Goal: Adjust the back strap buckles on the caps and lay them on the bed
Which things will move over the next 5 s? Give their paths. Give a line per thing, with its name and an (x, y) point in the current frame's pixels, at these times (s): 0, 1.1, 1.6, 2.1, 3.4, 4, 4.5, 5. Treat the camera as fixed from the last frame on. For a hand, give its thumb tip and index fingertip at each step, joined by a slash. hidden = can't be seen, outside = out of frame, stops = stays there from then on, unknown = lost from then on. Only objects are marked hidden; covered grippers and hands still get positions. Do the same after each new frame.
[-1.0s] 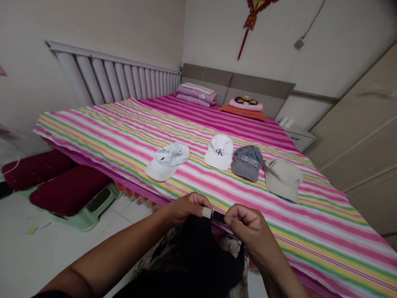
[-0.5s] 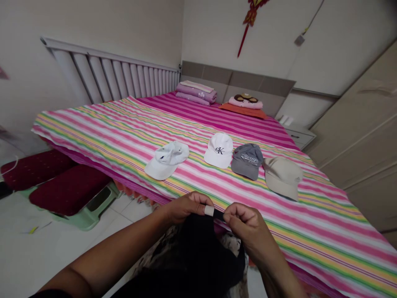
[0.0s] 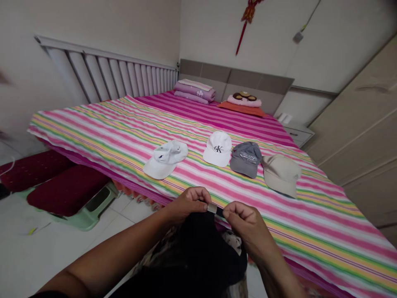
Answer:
right hand: (222, 211)/(225, 219) (219, 207)/(223, 216) (217, 205)/(221, 214) (216, 205)/(219, 212) (214, 205)/(217, 210) (214, 207)/(217, 211) (217, 209)/(220, 216) (219, 206)/(223, 214)

